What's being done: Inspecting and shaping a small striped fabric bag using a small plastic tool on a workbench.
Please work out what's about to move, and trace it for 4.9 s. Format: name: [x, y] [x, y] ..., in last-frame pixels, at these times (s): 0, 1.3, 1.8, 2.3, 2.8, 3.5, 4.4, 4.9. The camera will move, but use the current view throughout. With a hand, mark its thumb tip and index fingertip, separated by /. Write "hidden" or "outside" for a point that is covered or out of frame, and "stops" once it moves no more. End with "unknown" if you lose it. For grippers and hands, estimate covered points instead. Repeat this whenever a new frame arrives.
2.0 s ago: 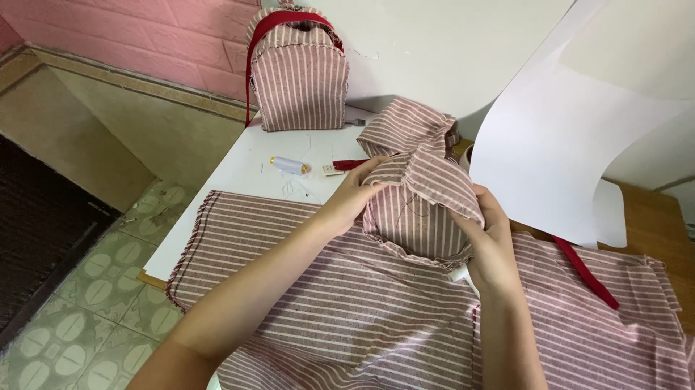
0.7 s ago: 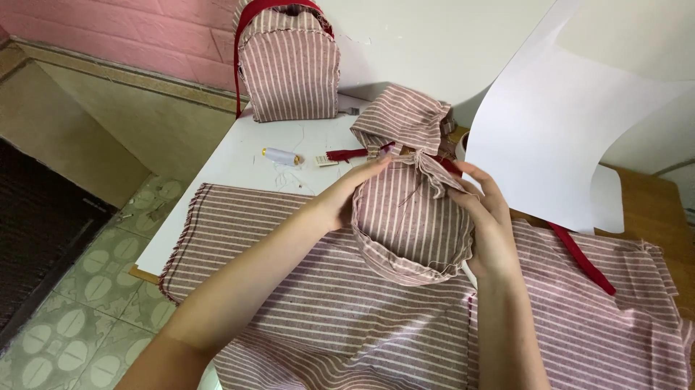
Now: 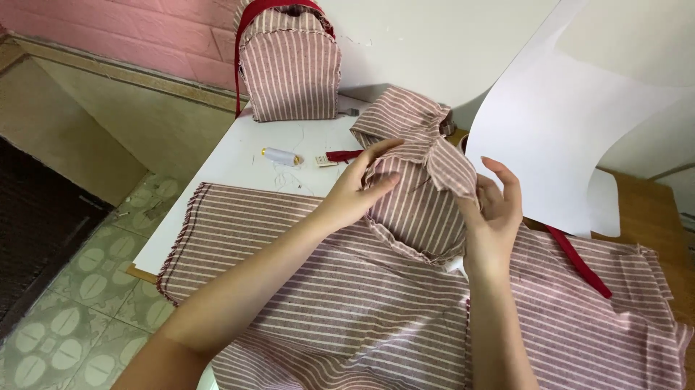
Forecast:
round striped fabric pouch: [421, 203] [425, 173] [415, 185] [429, 158] [422, 160] [423, 160] [424, 164] [446, 157]
left hand: [406, 175]/[400, 136] [392, 166]/[388, 128] [381, 172]/[393, 141] [384, 162]/[369, 120] [377, 157]/[368, 121] [386, 160]/[376, 130] [388, 162]/[379, 140] [390, 163]/[385, 133]
right hand: [454, 194]/[487, 161] [449, 187]/[503, 147] [445, 197]/[474, 159] [467, 184]/[488, 168] [446, 190]/[471, 181] [439, 186]/[463, 181] [436, 185]/[453, 178] [445, 189]/[468, 168]

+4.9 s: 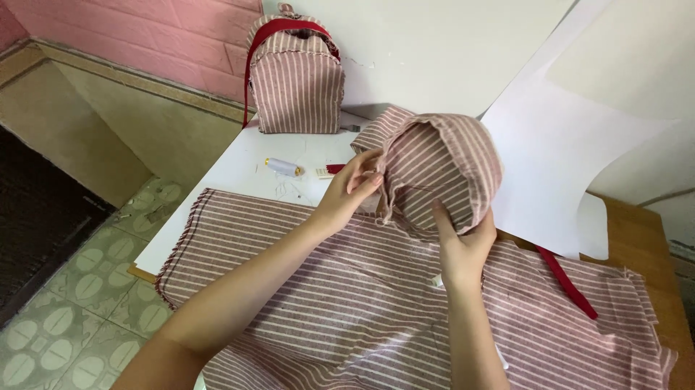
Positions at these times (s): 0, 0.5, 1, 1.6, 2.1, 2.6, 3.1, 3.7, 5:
round striped fabric pouch: [439, 175] [442, 177] [430, 176] [416, 180] [417, 177] [423, 174] [419, 180] [420, 178] [400, 184]
left hand: [386, 179]/[383, 151] [400, 203]/[385, 158] [383, 184]/[376, 162] [363, 185]/[368, 166] [365, 167]/[364, 145] [386, 179]/[374, 152] [367, 173]/[372, 151] [369, 165]/[373, 147] [354, 158]/[350, 146]
right hand: [437, 205]/[459, 187] [433, 203]/[451, 189] [423, 202]/[439, 190] [421, 204]/[435, 189] [420, 204]/[436, 188] [424, 204]/[443, 187] [415, 200]/[435, 183] [421, 198]/[441, 184] [387, 217]/[402, 194]

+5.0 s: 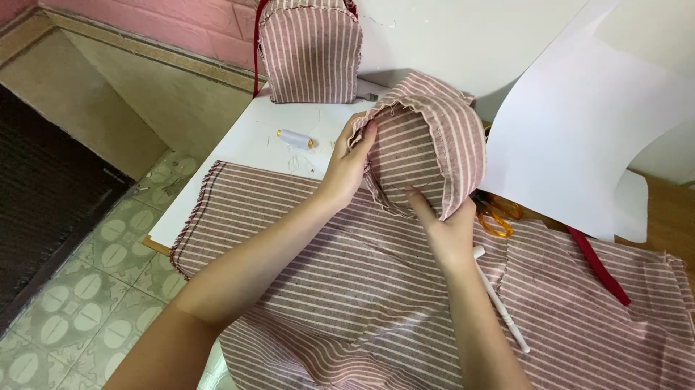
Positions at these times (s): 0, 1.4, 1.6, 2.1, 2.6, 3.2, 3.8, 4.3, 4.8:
round striped fabric pouch: [420, 156] [434, 162] [433, 165] [457, 151] [429, 163] [427, 171] [434, 168] [434, 171] [465, 154]
left hand: [370, 127]/[366, 115] [396, 135]/[390, 108] [398, 138]/[391, 111] [397, 140]/[400, 115] [390, 140]/[394, 113] [397, 149]/[400, 120] [405, 164]/[393, 126] [411, 167]/[405, 132] [417, 169]/[409, 133]
right hand: [405, 192]/[421, 167] [467, 172]/[512, 147] [464, 173]/[498, 154] [513, 175]/[516, 166] [473, 177]/[508, 148] [466, 174]/[489, 155] [463, 173]/[486, 157] [462, 178]/[491, 159] [489, 168]/[519, 163]

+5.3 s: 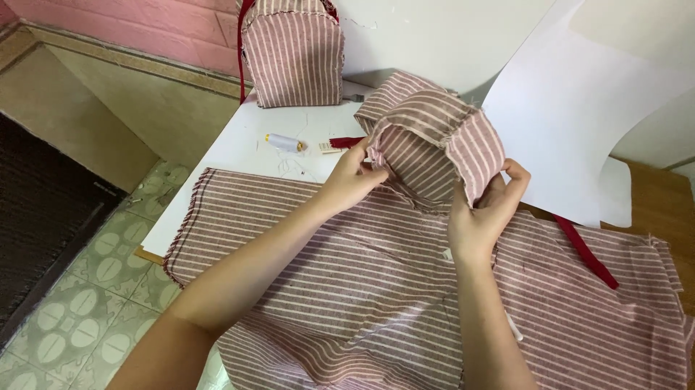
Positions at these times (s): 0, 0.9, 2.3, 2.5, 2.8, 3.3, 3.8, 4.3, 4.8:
round striped fabric pouch: [437, 152] [445, 151] [449, 157] [440, 167] [429, 173] [417, 182] [420, 181] stops
white thread spool with yellow ends: [286, 143] [286, 143] [286, 143] [282, 144] [289, 141] [298, 120] [294, 133] stops
left hand: [386, 175]/[386, 135] [403, 165]/[400, 161] [299, 134]/[298, 116] [285, 152]/[287, 138] [286, 149]/[288, 135] [301, 123]/[302, 114] [298, 131]/[300, 127] stops
right hand: [458, 182]/[495, 165] [464, 175]/[497, 164] [479, 168]/[501, 166] [469, 168]/[489, 162] [460, 168]/[477, 159] [451, 174]/[463, 161] stops

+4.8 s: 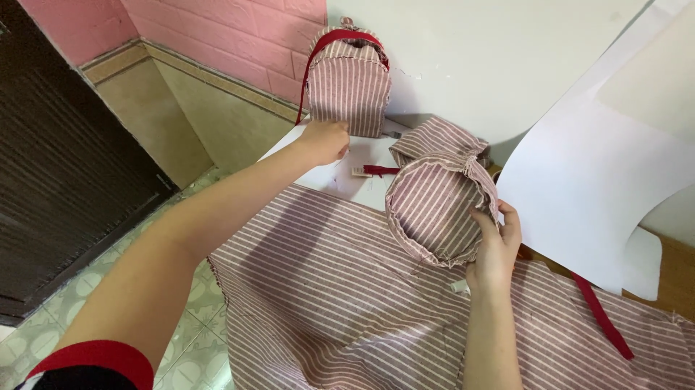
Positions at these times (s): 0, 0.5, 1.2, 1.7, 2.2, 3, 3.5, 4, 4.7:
round striped fabric pouch: [441, 211] [441, 212] [456, 198] [481, 193] [500, 200] [475, 200] [468, 198] [470, 200] [474, 202]
left hand: [338, 154]/[339, 154] [351, 154]/[357, 154] [433, 203]/[431, 190] [431, 209]/[436, 215] [397, 171]/[419, 183] [385, 154]/[412, 155] [406, 163]/[409, 152] [417, 176]/[419, 165] [391, 151]/[400, 147]
right hand: [473, 211]/[487, 202] [472, 213]/[487, 204] [479, 211]/[506, 205] [502, 212]/[533, 215] [520, 219]/[552, 223] [503, 215]/[522, 215] [497, 210]/[515, 209] [499, 214]/[519, 213] [501, 217]/[521, 218]

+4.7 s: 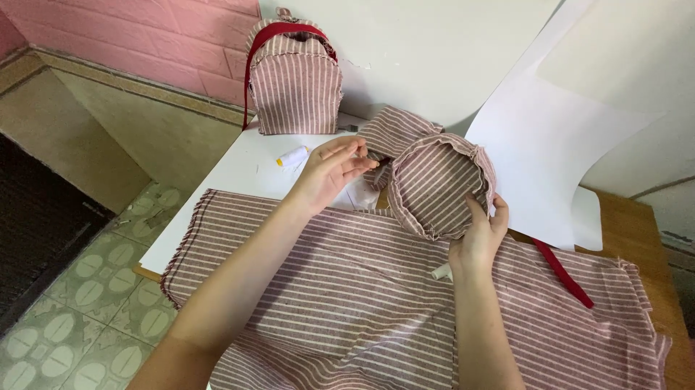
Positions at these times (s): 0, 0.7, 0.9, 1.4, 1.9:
round striped fabric pouch: [442, 187] [415, 191] [410, 175] [396, 156] [355, 120]
left hand: [355, 147]/[363, 142] [393, 189]/[389, 167] [385, 177]/[380, 155] [368, 170]/[367, 146] [329, 142]/[315, 115]
right hand: [469, 198]/[487, 196] [445, 199]/[467, 182] [443, 192]/[497, 178] [416, 206]/[413, 206] [456, 196]/[454, 206]

